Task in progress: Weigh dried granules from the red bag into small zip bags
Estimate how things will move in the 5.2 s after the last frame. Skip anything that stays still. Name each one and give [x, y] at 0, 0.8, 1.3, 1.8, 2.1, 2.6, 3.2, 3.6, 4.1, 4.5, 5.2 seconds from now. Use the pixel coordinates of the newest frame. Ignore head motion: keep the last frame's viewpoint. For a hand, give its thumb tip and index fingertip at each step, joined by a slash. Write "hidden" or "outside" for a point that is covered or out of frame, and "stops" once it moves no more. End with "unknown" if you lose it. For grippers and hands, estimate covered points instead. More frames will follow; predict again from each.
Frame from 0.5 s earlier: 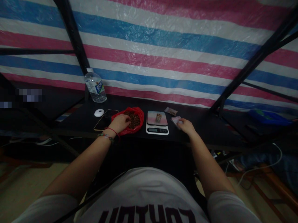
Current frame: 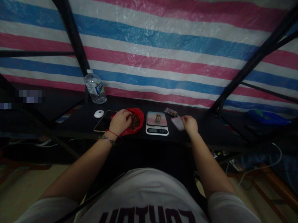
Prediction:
small clear zip bag: [178, 121] [175, 121] [169, 120] [153, 125] [150, 132] [151, 134] [150, 132] [148, 133] [144, 134] [146, 132] [142, 126]
left hand: [130, 117]/[133, 116] [133, 118]/[136, 118] [146, 125]/[148, 119] [149, 127]/[148, 130] [152, 132]/[150, 134] [150, 133]/[148, 136] [150, 135]/[148, 139] [151, 143]/[153, 126] [149, 143]/[151, 126] [149, 139]/[152, 128] [147, 131]/[146, 120]
right hand: [182, 118]/[182, 119] [178, 123]/[177, 124] [172, 116]/[169, 115] [156, 126]/[156, 121] [147, 136]/[146, 134] [153, 133]/[156, 140] [152, 134]/[147, 135] [147, 137]/[146, 133] [147, 135]/[145, 136] [155, 121]/[158, 117] [152, 124]/[155, 116]

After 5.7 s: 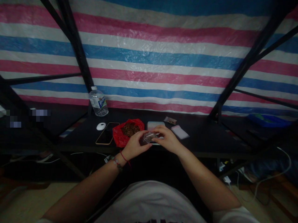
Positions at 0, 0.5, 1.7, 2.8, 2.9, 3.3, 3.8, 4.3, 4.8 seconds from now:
small clear measuring cup: [151, 135] [152, 133] [134, 132] [134, 134] [134, 134] [134, 135] [134, 132] [137, 130] [136, 127]
small clear zip bag: [146, 138] [143, 135] [128, 131] [128, 133] [128, 132] [126, 132] [125, 130] [124, 127] [124, 127]
left hand: [151, 145]/[149, 132] [147, 139]/[148, 131] [130, 134]/[129, 133] [132, 137]/[130, 137] [131, 137]/[130, 136] [131, 136]/[129, 135] [131, 132]/[129, 130] [130, 129]/[128, 128] [131, 129]/[128, 127]
right hand: [153, 139]/[150, 133] [154, 140]/[150, 129] [136, 134]/[134, 134] [134, 138]/[133, 138] [134, 138]/[133, 138] [135, 140]/[134, 138] [133, 137]/[132, 132] [134, 136]/[134, 131] [134, 133]/[134, 127]

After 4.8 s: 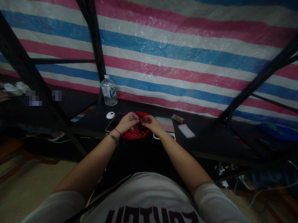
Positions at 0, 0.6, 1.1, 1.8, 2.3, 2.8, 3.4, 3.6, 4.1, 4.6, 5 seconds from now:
small clear measuring cup: [146, 120] [155, 118] [166, 122] [167, 123] [167, 123] [167, 123] [167, 123] [167, 123] [166, 121] [166, 124] [161, 128]
small clear zip bag: [134, 118] [134, 117] [140, 120] [156, 139] [160, 134] [160, 131] [157, 135] [159, 134] [150, 130] [151, 130] [155, 131]
left hand: [140, 121]/[137, 118] [142, 120]/[138, 117] [147, 123]/[144, 120] [157, 144]/[159, 138] [155, 138]/[159, 130] [158, 141]/[159, 124] [164, 144]/[161, 132] [163, 141]/[160, 132] [156, 131]/[155, 125] [158, 134]/[155, 128] [161, 138]/[157, 130]
right hand: [142, 125]/[143, 119] [152, 122]/[153, 117] [165, 124]/[168, 117] [156, 140]/[153, 142] [163, 138]/[158, 131] [164, 134]/[159, 127] [159, 136]/[155, 134] [162, 130]/[158, 129] [164, 123]/[166, 117] [162, 127]/[163, 117] [161, 133]/[159, 124]

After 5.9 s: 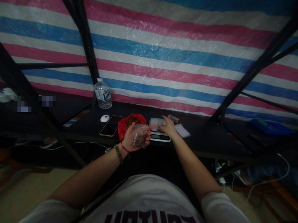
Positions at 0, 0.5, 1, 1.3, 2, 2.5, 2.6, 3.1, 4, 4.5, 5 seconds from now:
small clear zip bag: [139, 136] [148, 139] [154, 139] [154, 137] [155, 136] [155, 137] [154, 138] [154, 140] [156, 133] [176, 117] [174, 120]
left hand: [136, 121]/[152, 129] [147, 131]/[155, 136] [155, 140]/[154, 141] [155, 139]/[153, 139] [151, 132]/[150, 132] [151, 132]/[149, 133] [152, 134]/[151, 135] [153, 136]/[152, 136] [149, 130]/[148, 129] [133, 117]/[135, 118] [139, 129]/[136, 125]
right hand: [160, 125]/[162, 117] [152, 133]/[153, 134] [157, 132]/[158, 131] [157, 132]/[159, 132] [157, 131]/[158, 132] [156, 133]/[156, 133] [154, 135]/[155, 135] [153, 136]/[153, 136] [152, 138]/[152, 134] [177, 115]/[178, 118] [162, 125]/[161, 120]

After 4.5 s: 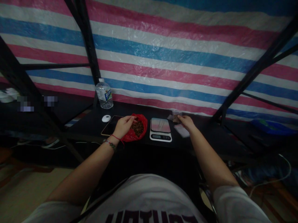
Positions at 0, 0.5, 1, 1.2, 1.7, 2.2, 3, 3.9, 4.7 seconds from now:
small clear measuring cup: [161, 125] [162, 124] [146, 123] [143, 125] [141, 125] [140, 125] [141, 128] [141, 123] [141, 124]
left hand: [134, 118]/[136, 118] [140, 130]/[137, 125] [139, 131]/[136, 125] [138, 131]/[134, 125] [138, 129]/[138, 128] [140, 125]/[141, 121] [138, 131]/[135, 131] [137, 123]/[141, 121] [137, 121]/[138, 120]
right hand: [178, 116]/[179, 118] [163, 125]/[162, 120] [146, 126]/[145, 122] [143, 127]/[141, 127] [141, 127]/[140, 128] [139, 129]/[137, 126] [142, 132]/[140, 131] [139, 129]/[139, 123] [139, 129]/[138, 121]

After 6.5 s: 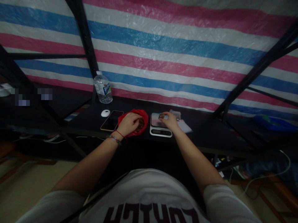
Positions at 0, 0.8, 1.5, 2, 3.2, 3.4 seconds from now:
small clear zip bag: hidden [180, 123] [179, 123] [186, 118] [152, 129] [153, 130]
right hand: [160, 119]/[162, 114] [179, 127]/[181, 127] [179, 127]/[180, 128] [191, 119]/[191, 118] [150, 136]/[152, 137] [152, 137]/[151, 137]

